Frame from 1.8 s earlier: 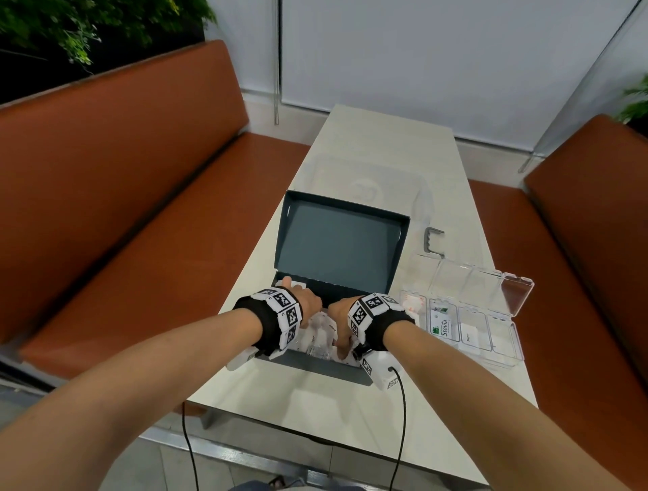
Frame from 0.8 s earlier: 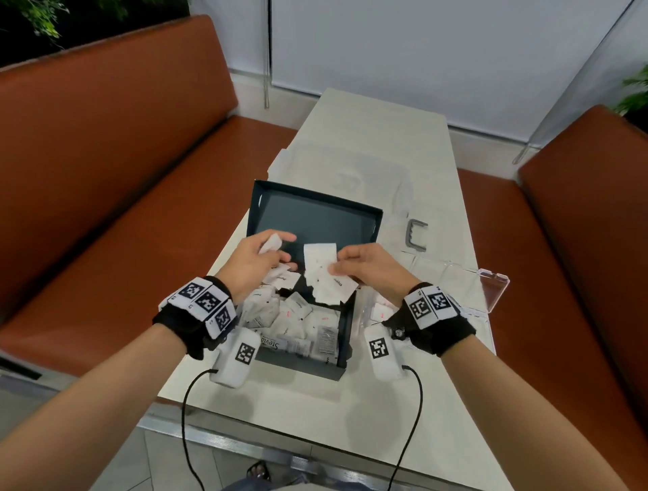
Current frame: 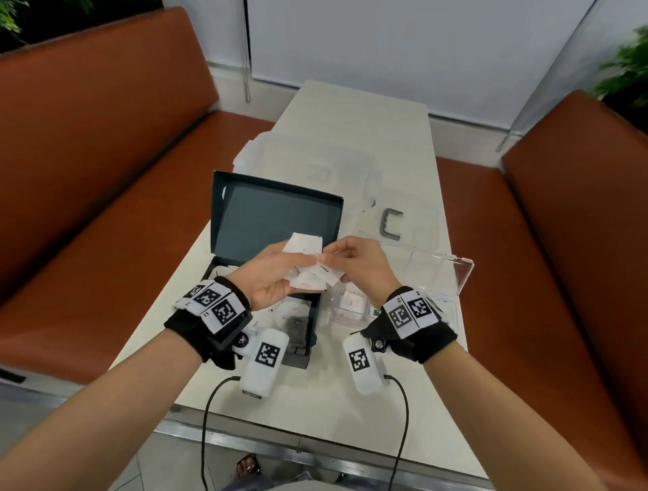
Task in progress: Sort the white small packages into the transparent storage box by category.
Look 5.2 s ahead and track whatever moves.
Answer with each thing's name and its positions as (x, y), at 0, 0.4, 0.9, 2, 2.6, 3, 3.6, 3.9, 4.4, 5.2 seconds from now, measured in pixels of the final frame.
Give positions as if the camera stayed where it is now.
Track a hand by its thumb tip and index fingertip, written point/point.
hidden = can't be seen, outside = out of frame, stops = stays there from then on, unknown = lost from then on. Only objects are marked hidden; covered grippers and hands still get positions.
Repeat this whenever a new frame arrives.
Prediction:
bunch of small white packets: (309, 262) (350, 268) (374, 272) (374, 274) (379, 273) (381, 273) (368, 271) (366, 271) (368, 270) (352, 258)
white packet with dark print: hidden hidden (423, 302) (415, 317) (415, 317) (415, 317) hidden hidden hidden hidden
white packet with dark print: hidden hidden hidden hidden (415, 276) (404, 271) (419, 306) (411, 317) stops
white packet with orange print: hidden hidden hidden hidden hidden hidden (386, 289) (384, 289) (386, 288) (395, 278)
left hand: (318, 260)/(323, 252) (359, 263)/(359, 248) (387, 273)/(386, 258) (388, 275)/(384, 259) (389, 269)/(389, 257) (398, 265)/(395, 257) (382, 265)/(380, 258) (379, 266)/(378, 259) (382, 264)/(381, 258) (367, 250)/(365, 242)
right hand: (318, 254)/(325, 252) (370, 279)/(365, 264) (437, 289)/(430, 293) (416, 271)/(411, 267) (422, 272)/(423, 267) (409, 273)/(407, 271) (419, 305)/(419, 299) (410, 303)/(405, 301) (413, 276)/(404, 274) (404, 269)/(400, 264)

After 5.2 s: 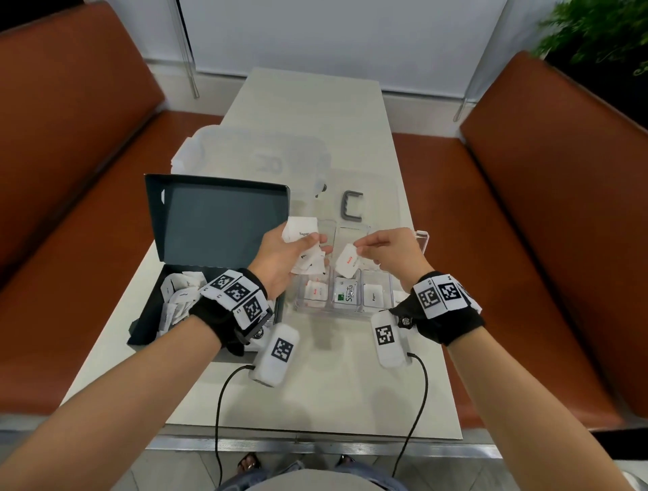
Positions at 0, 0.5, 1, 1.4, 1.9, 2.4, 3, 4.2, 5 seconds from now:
bunch of small white packets: (305, 246) (283, 250) (277, 249) (293, 256) (321, 256) (362, 261) (359, 263) (344, 260) (285, 261)
white packet with orange print: (347, 260) (315, 286) (309, 289) (315, 292) (315, 292) hidden hidden hidden hidden
small white packet: hidden hidden hidden hidden hidden (419, 274) (402, 296) hidden hidden
left hand: (318, 236)/(316, 228) (296, 240)/(294, 232) (289, 239)/(289, 232) (313, 249)/(310, 238) (333, 250)/(338, 243) (376, 253)/(379, 251) (374, 255)/(378, 252) (353, 258)/(361, 244) (293, 255)/(296, 239)
right hand: (359, 250)/(355, 245) (322, 271)/(316, 271) (325, 282)/(318, 285) (315, 221)/(313, 221) (337, 236)/(340, 232) (425, 258)/(423, 259) (404, 290)/(397, 284) (345, 269)/(364, 260) (330, 268)/(325, 264)

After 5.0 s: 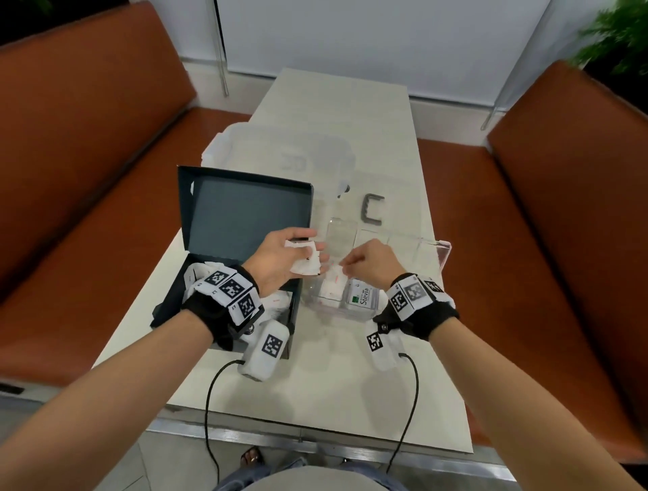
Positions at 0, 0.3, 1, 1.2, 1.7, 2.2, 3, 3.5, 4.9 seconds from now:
bunch of small white packets: (305, 258) (295, 261) (298, 259) (302, 257) (330, 247) (340, 247) (336, 243) (354, 242) (358, 249)
white packet with dark print: hidden hidden hidden hidden hidden hidden hidden (385, 249) (390, 302)
left hand: (313, 253)/(317, 237) (303, 255)/(308, 239) (304, 252)/(308, 238) (303, 247)/(312, 234) (329, 229)/(337, 221) (341, 257)/(349, 246) (346, 248)/(346, 238) (364, 248)/(365, 242) (371, 261)/(364, 247)
right hand: (349, 268)/(343, 264) (343, 270)/(334, 271) (331, 288)/(335, 276) (330, 245)/(331, 254) (328, 252)/(339, 241) (343, 251)/(343, 232) (347, 246)/(359, 241) (395, 243)/(396, 243) (383, 246)/(382, 237)

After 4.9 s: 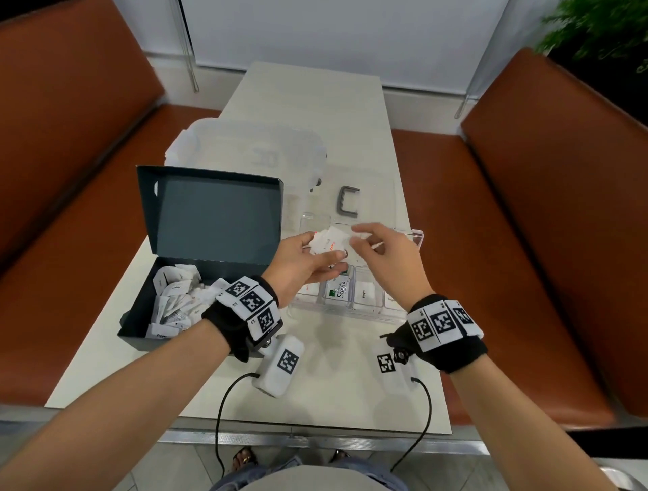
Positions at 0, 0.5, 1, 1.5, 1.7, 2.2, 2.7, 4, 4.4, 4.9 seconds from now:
bunch of small white packets: (329, 243) (323, 242) (310, 237) (293, 236) (286, 240) (288, 240) (327, 236) hidden hidden hidden
white packet with orange print: hidden (352, 243) (353, 237) (307, 279) (306, 283) (307, 285) (307, 285) hidden hidden hidden
white packet with dark print: hidden hidden hidden hidden hidden hidden (339, 238) (361, 277) (367, 290) (364, 293)
left hand: (343, 254)/(336, 241) (327, 242)/(333, 236) (314, 237)/(314, 231) (296, 237)/(296, 231) (288, 240)/(290, 234) (291, 241)/(291, 235) (326, 229)/(334, 231) (368, 251)/(371, 252) (305, 257)/(308, 259) (308, 272)/(309, 267)
right hand: (354, 238)/(353, 229) (362, 232)/(357, 226) (365, 226)/(364, 224) (321, 261)/(313, 262) (314, 269)/(306, 270) (312, 260)/(310, 263) (345, 233)/(345, 223) (373, 290)/(366, 281) (369, 273)/(365, 269) (366, 278)/(360, 277)

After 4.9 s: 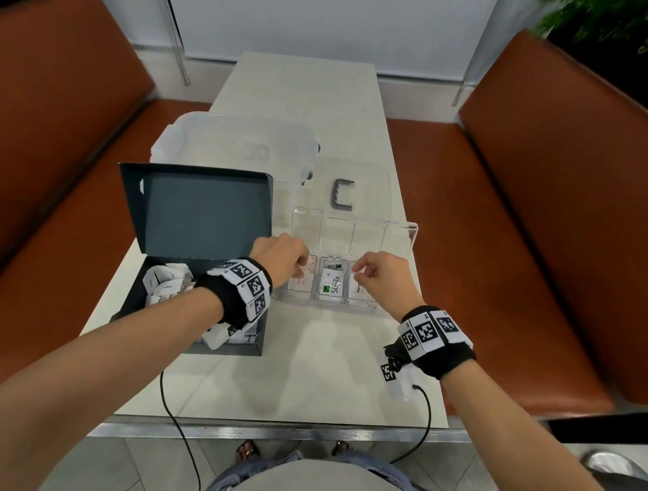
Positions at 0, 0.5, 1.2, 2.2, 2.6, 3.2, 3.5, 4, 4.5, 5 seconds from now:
bunch of white and Stevia packets: hidden hidden hidden hidden (205, 304) (188, 254) (188, 233) (247, 245) (282, 250) (273, 257)
white and green Stevia packet: hidden hidden hidden hidden hidden hidden (166, 209) (241, 220) (344, 244) (331, 262)
left hand: (301, 268)/(302, 263) (285, 267)/(292, 265) (243, 244)/(249, 241) (195, 334)/(203, 294) (195, 318)/(202, 296) (181, 247)/(178, 238) (188, 220)/(204, 221) (267, 232)/(275, 236) (307, 240)/(305, 247) (297, 248)/(298, 256)
right hand: (360, 273)/(354, 272) (359, 278)/(352, 276) (279, 246)/(271, 247) (223, 324)/(223, 299) (216, 310)/(222, 304) (193, 239)/(197, 252) (186, 237)/(187, 232) (260, 206)/(260, 196) (356, 237)/(349, 229) (344, 252)/(343, 253)

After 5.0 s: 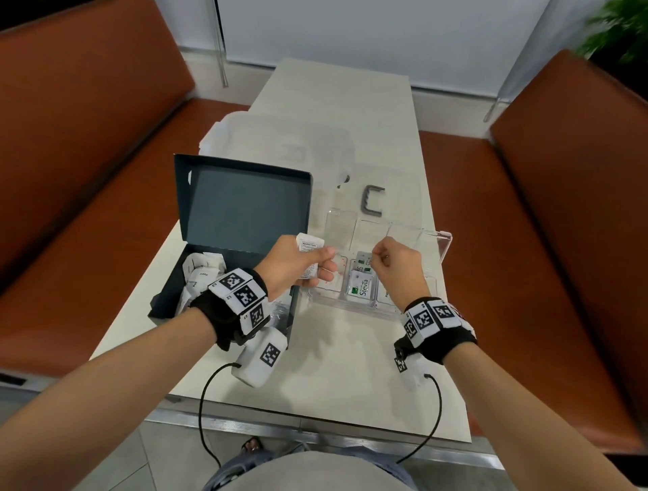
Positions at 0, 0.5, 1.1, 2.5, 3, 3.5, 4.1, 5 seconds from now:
bunch of white and Stevia packets: (309, 254) (305, 258) (317, 254) (319, 246) (313, 246) (320, 256) (358, 250) (376, 258)
white and green Stevia packet: (362, 264) (361, 282) (360, 285) (360, 285) hidden hidden hidden hidden
white and green Stevia packet: hidden hidden (322, 254) (362, 266) (360, 283) (361, 286) (361, 286) hidden
small white packet: hidden hidden hidden hidden hidden hidden (369, 255) (420, 298)
left hand: (334, 247)/(333, 255) (330, 250)/(328, 258) (322, 253)/(335, 251) (337, 250)/(340, 253) (333, 250)/(336, 254) (328, 225)/(341, 248) (366, 237)/(378, 247) (388, 244)/(398, 261)
right hand: (376, 256)/(375, 256) (374, 261)/(375, 264) (370, 251)/(369, 251) (376, 257)/(371, 260) (368, 262)/(370, 257) (366, 258)/(367, 257) (376, 237)/(376, 235) (429, 280)/(421, 284)

